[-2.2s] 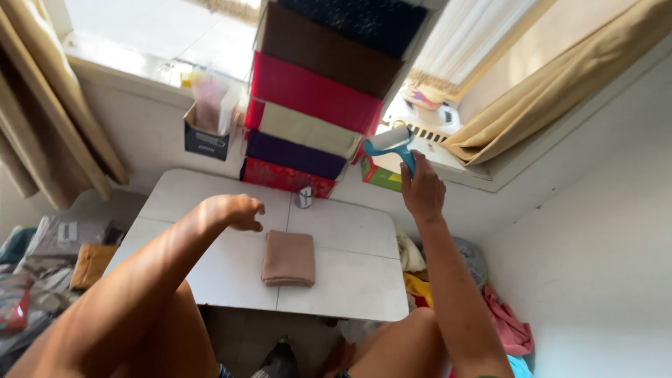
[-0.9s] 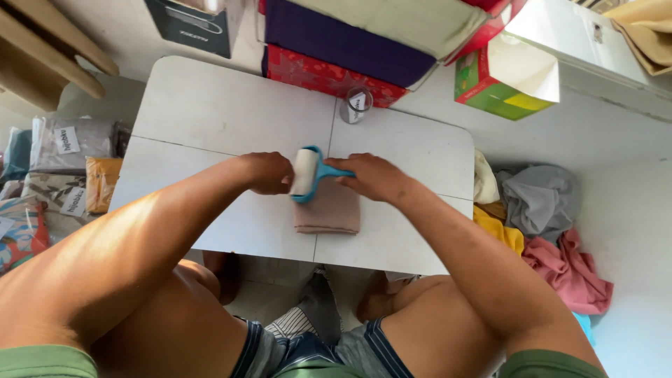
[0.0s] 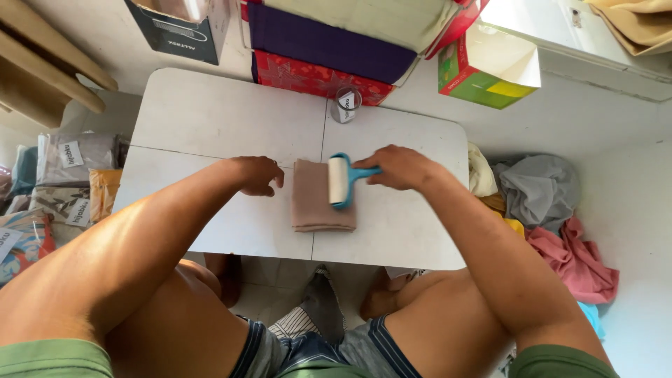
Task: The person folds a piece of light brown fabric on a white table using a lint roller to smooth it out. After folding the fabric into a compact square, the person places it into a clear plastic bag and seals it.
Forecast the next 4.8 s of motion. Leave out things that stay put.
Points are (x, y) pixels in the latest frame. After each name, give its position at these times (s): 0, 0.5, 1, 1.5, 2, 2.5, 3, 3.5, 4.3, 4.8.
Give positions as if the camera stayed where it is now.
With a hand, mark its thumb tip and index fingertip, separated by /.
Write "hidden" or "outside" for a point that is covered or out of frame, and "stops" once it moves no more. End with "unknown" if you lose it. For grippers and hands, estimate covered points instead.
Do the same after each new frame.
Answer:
blue lint roller: (348, 177) (325, 201) (339, 207) (330, 203) (340, 209) (335, 201) (332, 184) (309, 185) (384, 194) (587, 19)
left hand: (268, 195)/(278, 187) (272, 180)/(276, 166) (299, 218)/(310, 176) (290, 218)/(301, 169) (293, 217)/(303, 168) (294, 220)/(304, 168) (281, 180)/(295, 140) (274, 179)/(288, 138) (300, 195)/(314, 186) (291, 190)/(302, 162)
right hand: (371, 181)/(354, 167) (351, 204)/(336, 191) (363, 210)/(348, 195) (352, 212)/(337, 195) (362, 214)/(367, 207) (356, 199)/(363, 195) (367, 179)/(356, 168) (343, 183)/(324, 172) (414, 199)/(394, 188) (530, 92)/(563, 45)

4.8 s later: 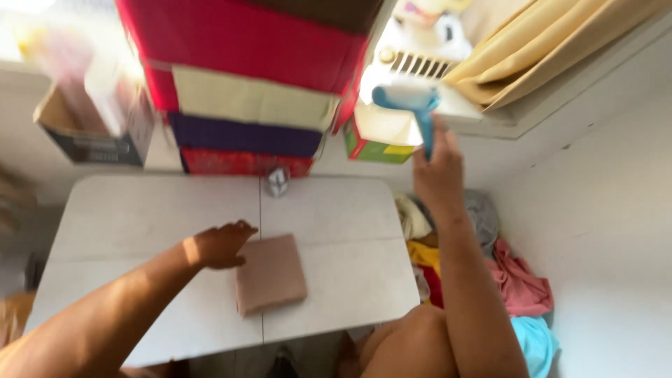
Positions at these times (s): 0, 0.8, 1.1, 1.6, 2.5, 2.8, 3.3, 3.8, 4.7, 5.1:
blue lint roller: (415, 108) (400, 136) (395, 144) (395, 144) (395, 144) (390, 137) (276, 248) (257, 252) (237, 261) (230, 249)
folded light brown fabric: (270, 273) (272, 270) (280, 274) (281, 217) (266, 265) (262, 260) stops
left hand: (244, 261)/(252, 232) (256, 266)/(259, 241) (268, 269)/(277, 252) (255, 229)/(259, 211) (241, 278)/(244, 267) (256, 277)/(253, 251) (264, 283)/(246, 242) (265, 291)/(242, 244) stops
right hand: (417, 149)/(430, 114) (406, 154)/(413, 133) (318, 192)/(324, 151) (305, 225)/(299, 206) (361, 140)/(384, 128) (393, 149)/(398, 126) (321, 244)/(310, 229) (292, 253)/(295, 235) (286, 256)/(290, 239) (280, 249)/(282, 231)

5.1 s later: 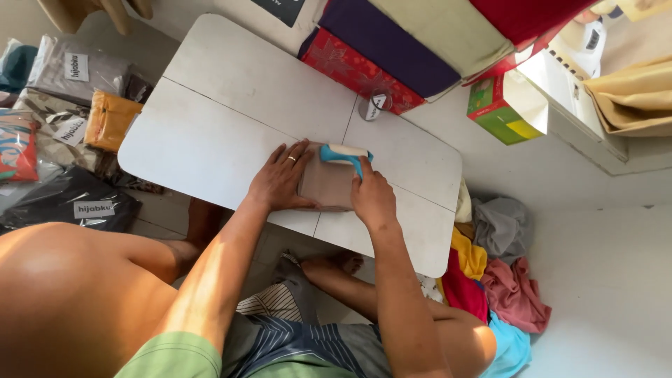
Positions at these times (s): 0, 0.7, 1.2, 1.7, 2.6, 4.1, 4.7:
blue lint roller: (348, 158) (349, 209) (323, 178) (316, 200) (313, 156) (539, 128) (539, 128)
left hand: (316, 208)/(311, 152) (305, 174)/(309, 157) (290, 161)/(306, 159) (300, 147)/(303, 127) (288, 142)/(298, 137) (346, 111)/(348, 95) outside
right hand: (358, 177)/(361, 162) (366, 231)/(366, 213) (332, 200)/(336, 183) (330, 223)/(332, 205) (320, 178)/(324, 159) (403, 215)/(395, 179) (330, 245)/(324, 217)

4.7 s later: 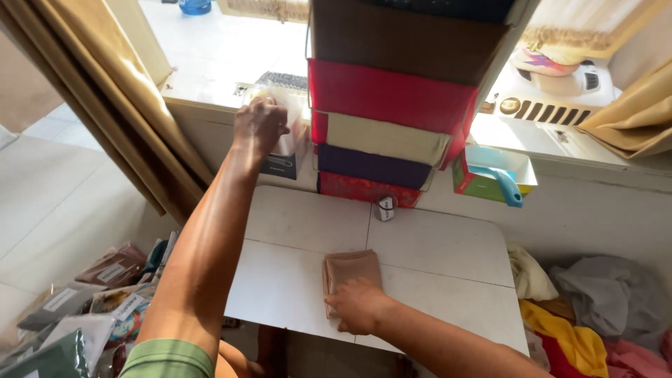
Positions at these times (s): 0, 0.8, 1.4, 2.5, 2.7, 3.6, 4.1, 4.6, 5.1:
folded light brown fabric: (352, 279) (352, 279) (352, 279) (352, 279) (352, 279) (349, 278) (387, 258) (404, 224) (374, 207)
clear plastic bag: (275, 113) (340, 224) (330, 187) (278, 197) (273, 203) (265, 237) (291, 250) (333, 260) (326, 253)
left hand: (283, 123)/(278, 122) (350, 271)/(351, 268) (338, 200)/(286, 172) (338, 220)/(327, 214) (334, 220)/(315, 206) (291, 229)/(292, 225) (315, 242)/(315, 238) (360, 267)/(356, 253) (367, 224)/(361, 207)
right hand: (343, 329)/(336, 304) (380, 187)/(319, 218) (356, 202)/(347, 188) (345, 201)/(344, 198) (347, 206)/(342, 206) (357, 269)/(376, 252) (391, 251)/(402, 249) (418, 230)/(421, 212) (399, 232)/(395, 204)

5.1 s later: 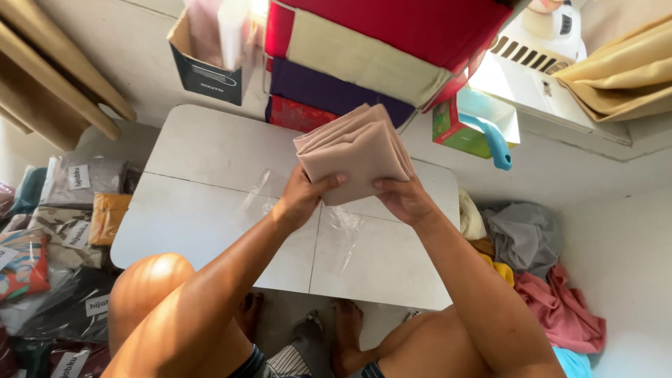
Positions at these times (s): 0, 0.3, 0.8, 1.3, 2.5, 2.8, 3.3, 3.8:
folded light brown fabric: (354, 155) (343, 171) (341, 184) (342, 184) (350, 184) (368, 230) (367, 228) (360, 220)
clear plastic bag: (302, 215) (302, 215) (302, 215) (302, 215) (302, 215) (287, 213) (291, 217) (300, 223)
left hand: (347, 178)/(338, 154) (332, 183)/(331, 151) (321, 178)/(329, 161) (321, 187)/(324, 158) (323, 159)/(318, 147) (315, 214)/(318, 212) (316, 210)/(316, 208) (336, 207)/(336, 204)
right hand: (379, 187)/(377, 152) (374, 197)/(370, 155) (370, 191)/(367, 169) (369, 195)/(366, 160) (346, 196)/(345, 170) (364, 240)/(361, 225) (360, 233)/(363, 223) (352, 233)/(356, 176)

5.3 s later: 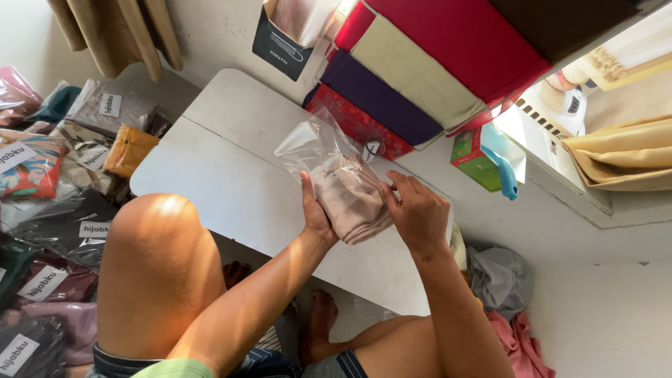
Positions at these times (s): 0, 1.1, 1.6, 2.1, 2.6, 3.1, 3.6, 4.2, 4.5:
folded light brown fabric: (352, 200) (352, 191) (351, 179) (344, 198) (342, 211) (333, 200) (343, 194) (338, 190) (367, 198)
clear plastic bag: (331, 173) (330, 159) (327, 163) (328, 176) (331, 192) (326, 189) (333, 176) (338, 181) (368, 192)
left hand: (295, 174)/(342, 167) (317, 166)/(344, 164) (304, 161)/(347, 155) (308, 166)/(343, 174) (308, 163)/(346, 180) (294, 166)/(336, 173) (306, 158)/(351, 169) (297, 163)/(342, 164) (315, 153)/(308, 173)
right hand: (382, 183)/(389, 177) (359, 218)/(366, 172) (362, 202)/(364, 187) (346, 215)/(353, 197) (349, 221)/(345, 204) (347, 240)/(334, 196) (361, 210)/(340, 192) (351, 225)/(341, 192) (386, 214)/(381, 186)

